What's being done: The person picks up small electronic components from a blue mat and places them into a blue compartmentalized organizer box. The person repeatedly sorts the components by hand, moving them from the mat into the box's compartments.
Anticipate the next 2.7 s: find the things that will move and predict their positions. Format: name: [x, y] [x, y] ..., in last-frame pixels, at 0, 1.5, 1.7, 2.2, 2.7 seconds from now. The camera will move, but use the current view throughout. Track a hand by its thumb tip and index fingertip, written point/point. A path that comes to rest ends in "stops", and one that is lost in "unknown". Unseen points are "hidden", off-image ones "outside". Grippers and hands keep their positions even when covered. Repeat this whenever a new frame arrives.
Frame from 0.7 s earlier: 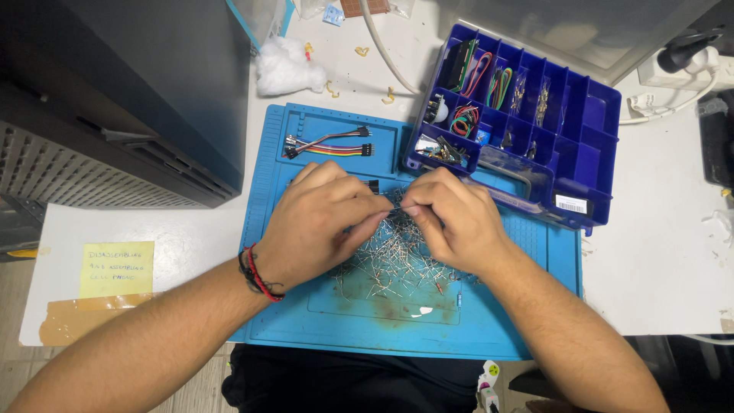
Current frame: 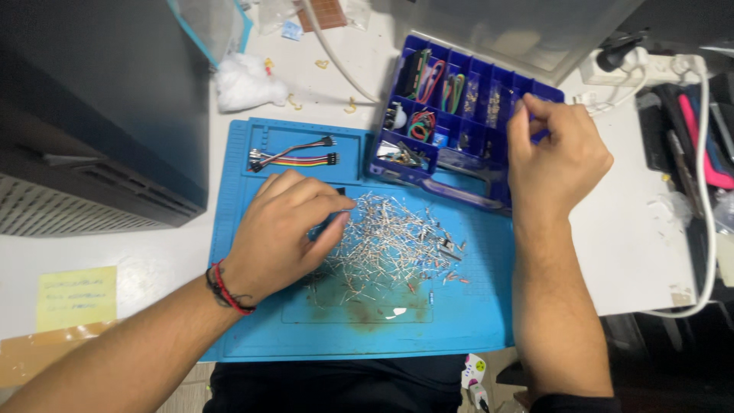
black strip-shaped component: [448, 252] [448, 252] [448, 252] [453, 253] [463, 247]
left hand: [344, 216]/[352, 208] [409, 249]/[400, 241] [403, 242]/[391, 235] [414, 255]/[406, 245] [413, 242]/[401, 230]
right hand: [528, 105]/[527, 104] [494, 125]/[485, 113] [498, 132]/[496, 118] [454, 265]/[453, 246] [447, 238]/[451, 236]

